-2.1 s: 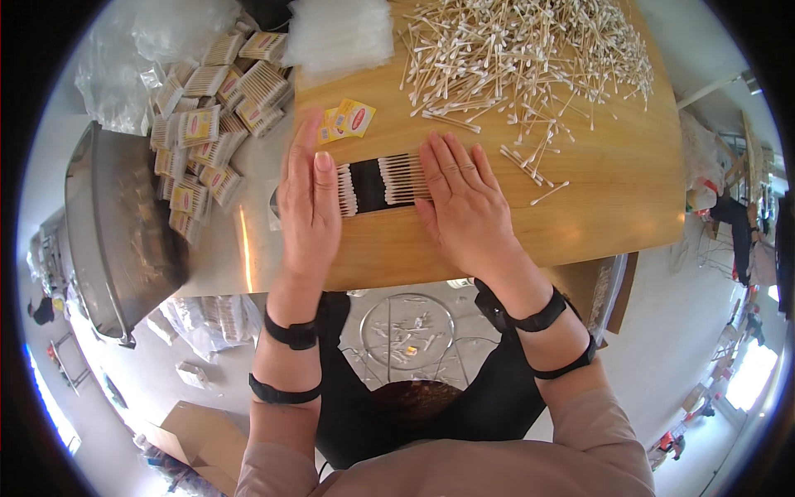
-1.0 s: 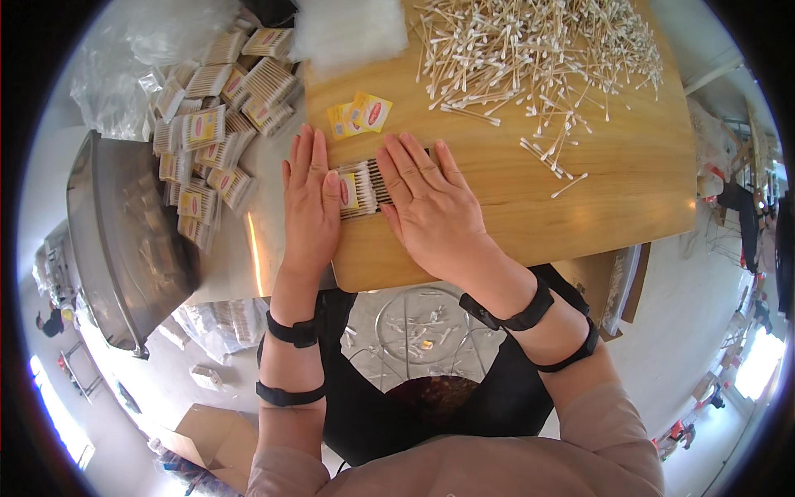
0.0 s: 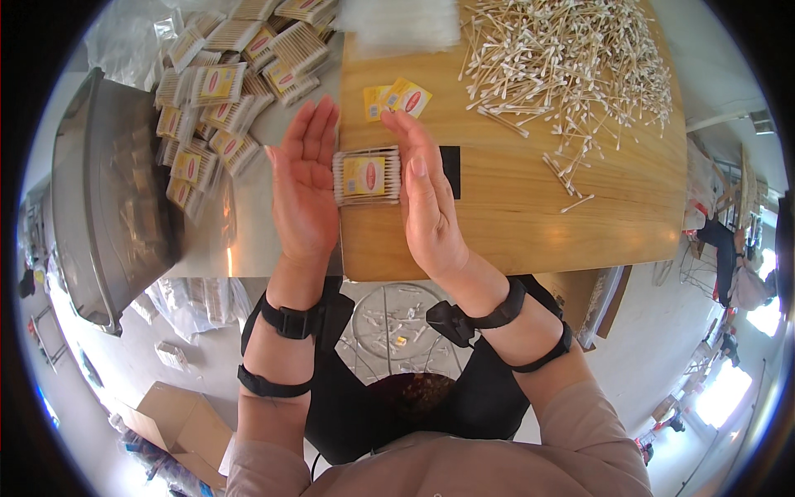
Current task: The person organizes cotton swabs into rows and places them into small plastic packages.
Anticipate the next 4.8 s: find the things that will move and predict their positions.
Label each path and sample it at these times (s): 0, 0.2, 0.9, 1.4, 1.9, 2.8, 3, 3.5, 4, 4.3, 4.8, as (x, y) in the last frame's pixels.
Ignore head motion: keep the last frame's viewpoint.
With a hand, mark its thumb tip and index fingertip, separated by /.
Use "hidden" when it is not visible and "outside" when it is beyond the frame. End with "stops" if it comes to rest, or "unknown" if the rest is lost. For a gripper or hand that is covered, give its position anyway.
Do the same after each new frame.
row of wooden cotton swabs: hidden hidden hidden hidden (503, 173) (474, 187) (478, 187) (473, 180) stops
left hand: (264, 144)/(313, 103) (260, 145)/(311, 102) (255, 142)/(303, 102) (336, 129)/(374, 92) (441, 145)/(457, 123) (464, 161)/(481, 138) (468, 169)/(476, 155) (463, 157)/(460, 154) (450, 162)/(448, 160) (452, 164)/(450, 161) (448, 133)/(455, 121)
right hand: (416, 160)/(398, 115) (423, 154)/(399, 114) (387, 165)/(384, 132) (593, 204)/(597, 177) (522, 180)/(523, 165) (558, 159)/(561, 151) (554, 160)/(557, 154) (523, 150)/(522, 139) (516, 153)/(517, 146) (512, 159)/(515, 153) (513, 166)/(520, 163)

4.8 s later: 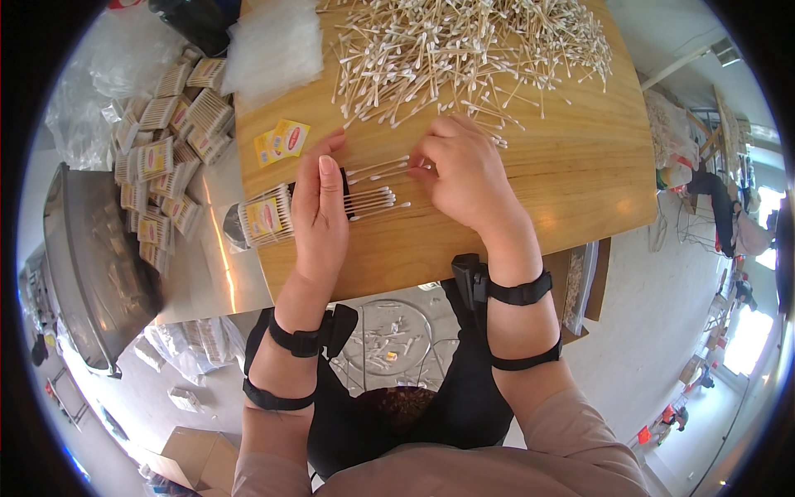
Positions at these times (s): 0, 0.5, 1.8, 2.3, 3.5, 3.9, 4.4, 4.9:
row of wooden cotton swabs: (368, 200) (384, 198) (381, 195) (386, 194) (387, 194) (387, 193) (384, 192) (382, 189)
left hand: (328, 158)/(341, 142) (358, 170)/(364, 149) (352, 169)/(361, 138) (374, 175)/(382, 150) (376, 171)/(372, 144) (371, 169)/(374, 150) (364, 170)/(364, 163) (359, 166)/(358, 160)
right hand: (420, 168)/(424, 163) (444, 145)/(458, 139) (424, 149)/(424, 142) (450, 146)/(455, 141) (416, 141)/(415, 140) (416, 141)/(421, 134) (443, 158)/(448, 158) (409, 151)/(412, 147)

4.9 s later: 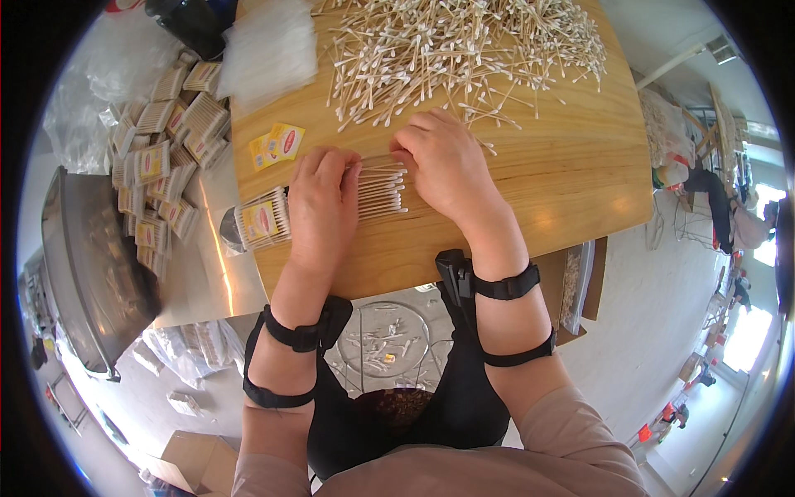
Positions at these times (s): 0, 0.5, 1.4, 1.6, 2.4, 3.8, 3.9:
row of wooden cotton swabs: (376, 191) (376, 192) (373, 191) (372, 194) (355, 198) stops
left hand: (353, 168)/(352, 163) (349, 172)/(350, 159) (318, 156)/(349, 130) (313, 160)/(358, 137) (278, 177)/(319, 136) (305, 170)/(343, 129) (305, 169)/(344, 130)
right hand: (403, 153)/(406, 149) (397, 161)/(400, 157) (400, 138)/(386, 135) (402, 140)/(372, 134) (399, 156)/(369, 143) (404, 195)/(399, 208) (402, 196)/(403, 210)

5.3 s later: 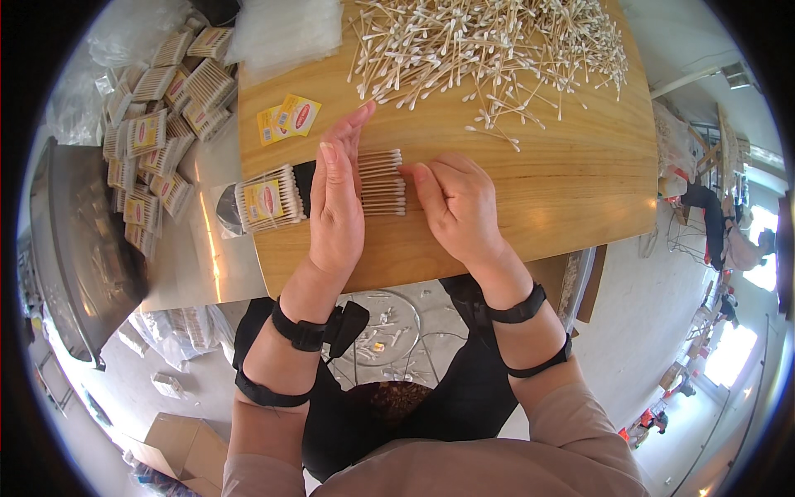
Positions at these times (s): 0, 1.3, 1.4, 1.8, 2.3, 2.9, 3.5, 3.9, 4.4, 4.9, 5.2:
single wooden cotton swab: hidden (376, 151) (376, 145) (408, 112) stops
right hand: (412, 170)/(421, 186) (401, 153)/(397, 153) (404, 153)/(401, 152) (431, 164)/(436, 175) (412, 193)/(411, 200) (414, 180)/(408, 184) (413, 175)/(407, 178) (409, 171)/(418, 183) (403, 201)/(414, 144) (378, 211)/(389, 150) (392, 197)/(388, 145)

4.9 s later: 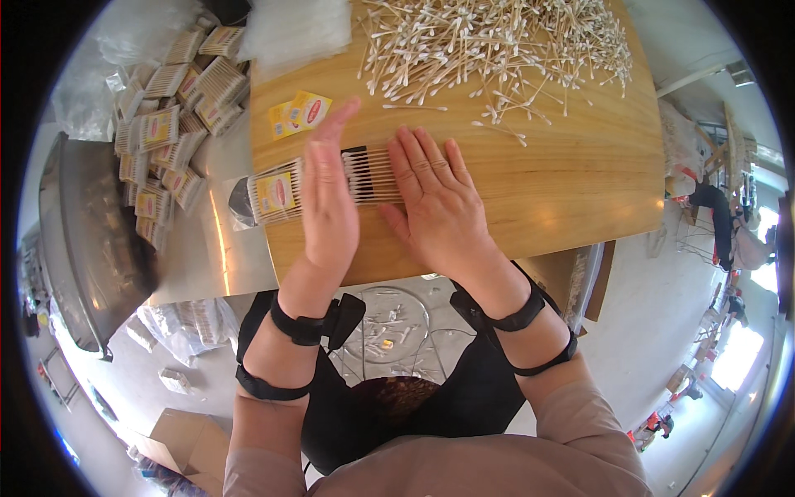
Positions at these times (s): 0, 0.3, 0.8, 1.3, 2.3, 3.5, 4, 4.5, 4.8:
row of wooden cotton swabs: (375, 174) (376, 172) (378, 169) (382, 165) (337, 176) (319, 182) (303, 186) (303, 186) hidden
left hand: (324, 148)/(349, 106) (417, 181)/(392, 125) (395, 183)/(372, 124) (380, 180)/(353, 120) (271, 169)/(264, 124) (189, 177)/(230, 127) (183, 179)/(230, 126) (187, 178)/(233, 128) (233, 179)/(239, 129)
right hand: (388, 205)/(398, 145) (401, 191)/(398, 140) (404, 189)/(397, 141) (397, 191)/(399, 140) (360, 194)/(358, 143) (342, 157)/(325, 122) (322, 163)/(302, 128) (322, 161)/(302, 130) (315, 167)/(304, 133)

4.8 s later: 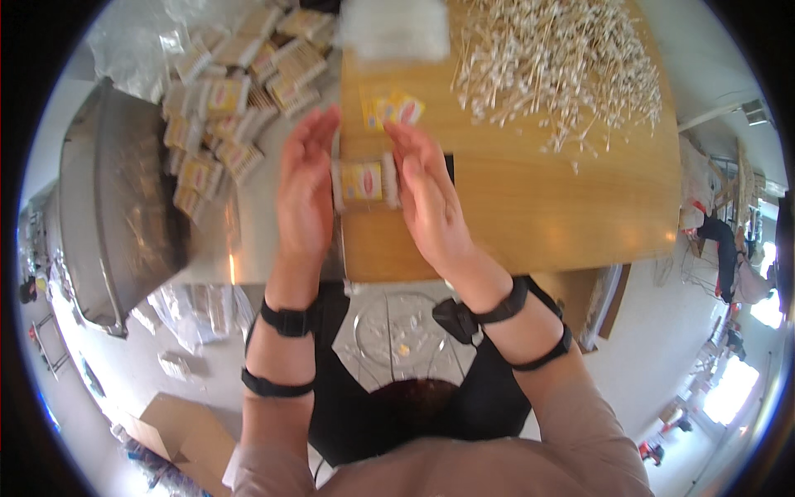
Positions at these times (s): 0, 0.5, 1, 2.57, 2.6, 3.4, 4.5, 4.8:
clear plastic swab package with yellow label: (363, 180) (373, 177) (375, 166) (377, 162) (375, 165) (375, 166) (353, 174) (357, 172)
left hand: (321, 160)/(327, 112) (341, 193)/(350, 139) (348, 165)/(352, 125) (360, 152)/(353, 123) (359, 152)/(352, 124) (337, 161)/(348, 118) (342, 166)/(355, 125) (346, 163)/(357, 124)
right hand: (410, 164)/(397, 130) (377, 206)/(411, 142) (372, 193)/(406, 135) (373, 185)/(405, 128) (372, 185)/(403, 129) (381, 192)/(412, 129) (364, 220)/(397, 149) (349, 221)/(382, 150)

